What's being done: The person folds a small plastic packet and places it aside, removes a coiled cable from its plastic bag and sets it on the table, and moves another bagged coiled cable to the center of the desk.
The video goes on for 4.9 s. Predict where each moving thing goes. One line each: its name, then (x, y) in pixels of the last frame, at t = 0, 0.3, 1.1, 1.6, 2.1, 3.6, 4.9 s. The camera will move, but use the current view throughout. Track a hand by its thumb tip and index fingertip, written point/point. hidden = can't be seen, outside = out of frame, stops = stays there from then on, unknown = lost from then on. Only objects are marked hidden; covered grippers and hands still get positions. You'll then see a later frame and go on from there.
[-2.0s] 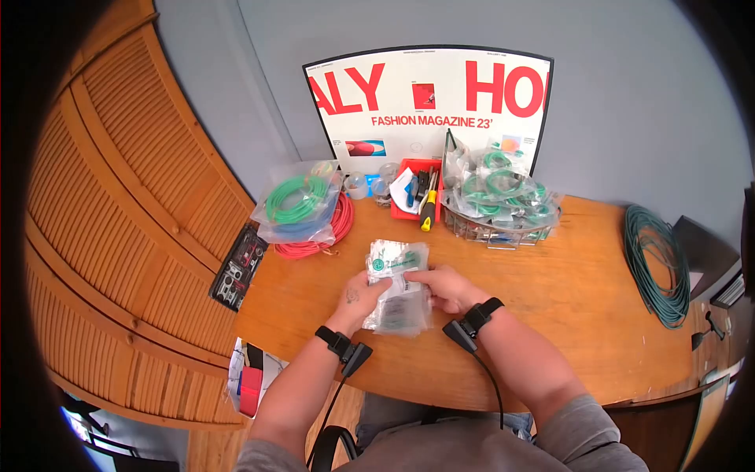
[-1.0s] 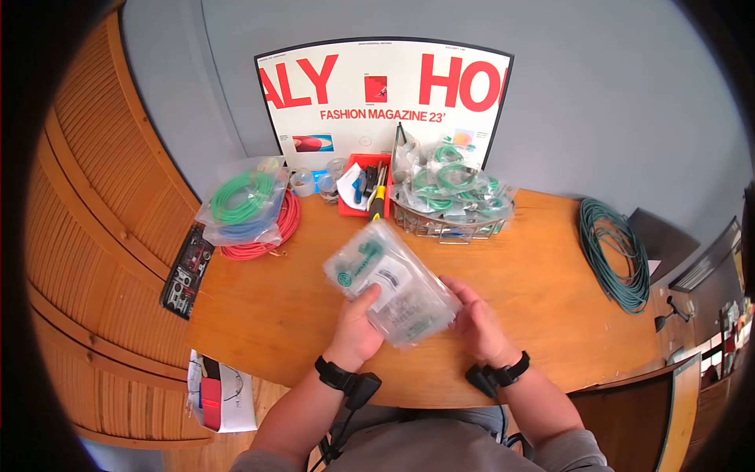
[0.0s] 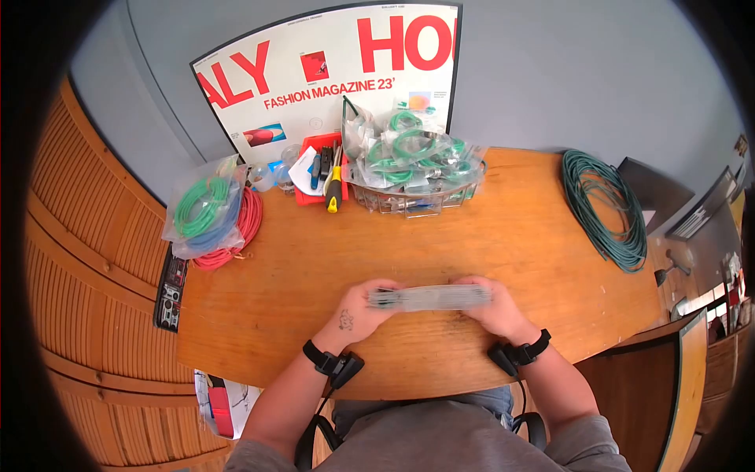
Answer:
stack of small printed plastic packets: (429, 297) (430, 291) (426, 305) (442, 283) (442, 252) (440, 269) (446, 259)
left hand: (402, 309)/(402, 290) (403, 302)/(401, 285) (383, 259)/(394, 247) (410, 270)/(421, 256) (408, 258)/(422, 252) (405, 249)/(420, 245) (406, 250)/(420, 239)
right hand: (459, 308)/(452, 288) (460, 304)/(454, 287) (451, 299)/(444, 300) (463, 254)/(454, 250) (460, 244)/(450, 237) (467, 263)/(462, 261) (468, 245)/(456, 235)

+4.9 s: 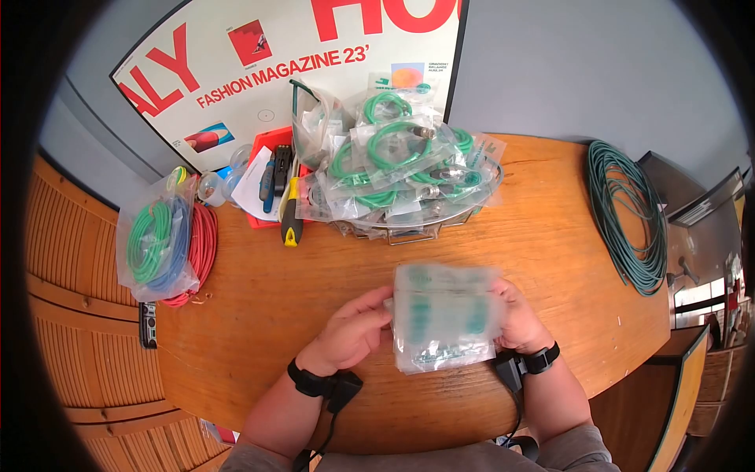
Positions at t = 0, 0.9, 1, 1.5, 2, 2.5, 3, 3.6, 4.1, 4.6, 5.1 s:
stack of small printed plastic packets: (444, 319) (435, 302) (435, 301) (440, 291) (433, 301) (437, 329) (433, 313) (432, 326) (429, 350) (479, 288) (487, 134)
left hand: (390, 312)/(409, 286) (386, 310)/(397, 304) (390, 306)/(404, 296) (382, 305)/(389, 303) (400, 312)/(407, 283) (395, 304)/(411, 286) (421, 325)/(413, 289) (416, 320)/(426, 307) (408, 319)/(413, 325) (399, 304)/(414, 297) (407, 315)/(420, 310)
right hand: (473, 299)/(457, 281) (465, 302)/(452, 289) (465, 301)/(452, 288) (469, 298)/(455, 277) (465, 302)/(451, 282) (470, 316)/(469, 323) (470, 294)/(457, 259) (455, 312)/(442, 307) (458, 316)/(441, 326) (513, 280)/(500, 279) (506, 136)/(502, 141)

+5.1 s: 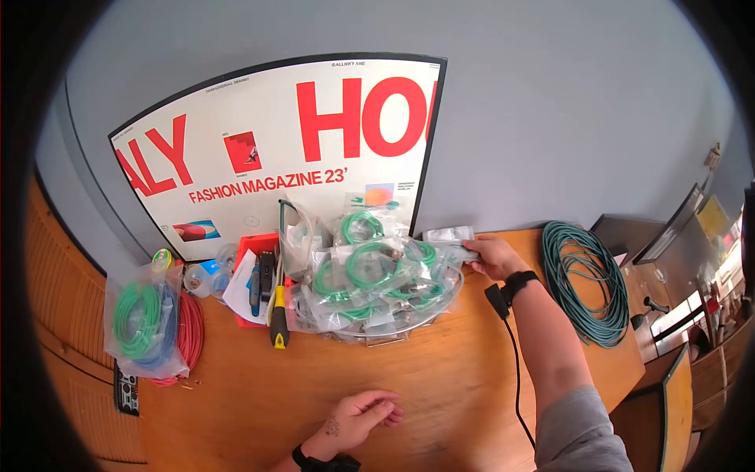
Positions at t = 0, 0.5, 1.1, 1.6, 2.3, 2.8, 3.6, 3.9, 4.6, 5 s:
bright green coiled cable: (137, 319) (137, 319) (137, 319) (137, 319) (137, 319) (137, 319) (137, 319) (137, 319) (144, 316) (109, 315)
large clear plastic bag: (138, 316) (138, 316) (138, 316) (138, 316) (138, 316) (138, 316) (138, 316) (138, 316) (145, 312) (102, 316)
left hand: (388, 405)/(399, 399) (388, 406)/(399, 399) (388, 405)/(400, 399) (391, 405)/(401, 399) (396, 407)/(406, 403) (395, 405)/(406, 399) (353, 389)/(363, 387) (98, 313)/(98, 305) (147, 298)/(125, 280) (69, 305)/(78, 307)
right hand: (466, 240)/(462, 243) (470, 237)/(475, 248) (574, 375)/(569, 373) (556, 430)/(576, 407) stops

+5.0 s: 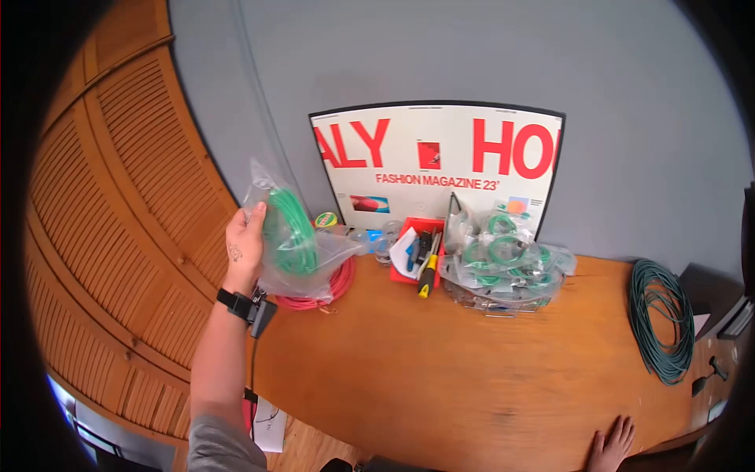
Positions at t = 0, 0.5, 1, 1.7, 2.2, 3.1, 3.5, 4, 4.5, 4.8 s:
bright green coiled cable: (289, 232) (400, 363) (449, 394) (435, 407) (439, 406) (433, 412) (433, 416) (444, 419) (458, 408) (455, 417)
large clear plastic bag: (283, 230) (389, 384) (464, 404) (455, 409) (451, 410) (447, 410) (452, 414) (450, 424) (466, 423) (463, 423)
left hand: (267, 208)/(270, 214) (390, 354)/(410, 348) (398, 379)/(409, 374) (491, 451)/(472, 457) (489, 451)/(474, 454) (481, 452)/(469, 459) (492, 458)/(473, 468) (489, 461)/outside (463, 434)/(430, 445) (532, 465)/(503, 465)
right hand: (600, 433)/(624, 416) outside/(484, 455) (512, 433)/(507, 441) (488, 457)/(482, 459) (487, 459)/(479, 465) (492, 455)/(487, 464) (484, 466)/(474, 466) outside (547, 450)/(553, 458) (485, 465)/(474, 452)

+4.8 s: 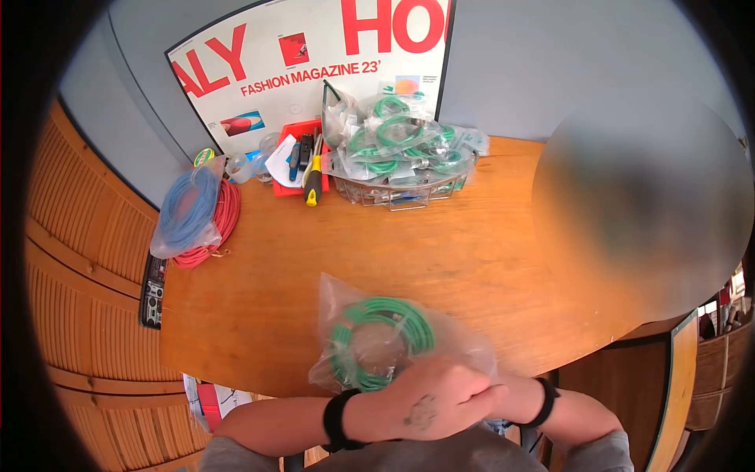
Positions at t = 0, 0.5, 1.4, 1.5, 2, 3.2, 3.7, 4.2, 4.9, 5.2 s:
bright green coiled cable: (381, 343) (391, 362) (570, 240) (598, 199) (582, 197) stops
large clear plastic bag: (399, 345) (405, 363) (321, 319) (327, 320) (367, 325) (408, 309) (452, 311) (560, 185) (554, 193) (531, 182)
left hand: (498, 391)/(460, 396) (317, 330)/(318, 336) (233, 321)/(249, 313) (237, 323)/(251, 317) (289, 339)/(290, 325) (321, 345)/(317, 302) (328, 353)/(331, 326) (326, 350)/(333, 341) (318, 345)/(325, 336) (313, 342)/(320, 334)
right hand: (440, 394)/(421, 380) (411, 401)/(385, 382) (604, 232)/(599, 231) (633, 204)/(622, 203) (487, 301)/(473, 313) (523, 311)/(514, 294) (559, 296)/(556, 292) (593, 261)/(581, 257) (585, 252)/(576, 254) (568, 234)/(564, 255)

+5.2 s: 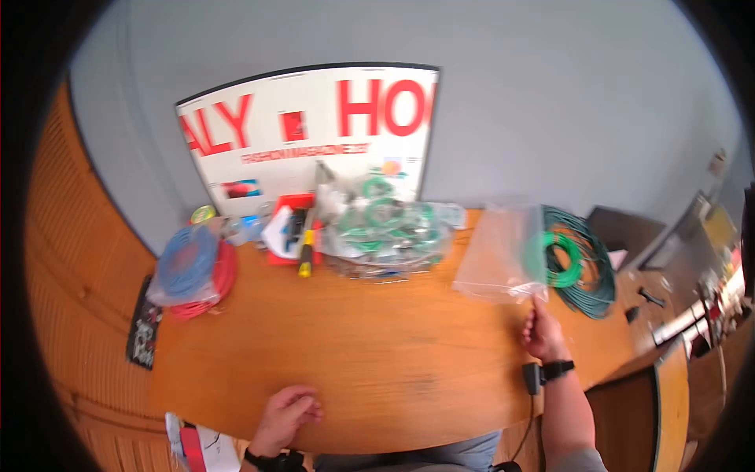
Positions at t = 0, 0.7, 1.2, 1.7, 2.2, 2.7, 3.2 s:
bagged blue coiled cable: (186, 262) (186, 262) (186, 262) (185, 261) (191, 281) (324, 382) (362, 390)
left hand: (306, 397)/(311, 390) (304, 395)/(314, 391) (233, 328)/(242, 329) (184, 286)/(194, 300) (190, 297)/(204, 319) (358, 445)/(359, 443) (392, 462)/(394, 454)
right hand: (539, 296)/(535, 316) (535, 319)/(525, 325) (535, 323)/(525, 324) (535, 323)/(526, 324) (534, 324)/(525, 323) (527, 325)/(519, 325) (482, 352)/(478, 349)

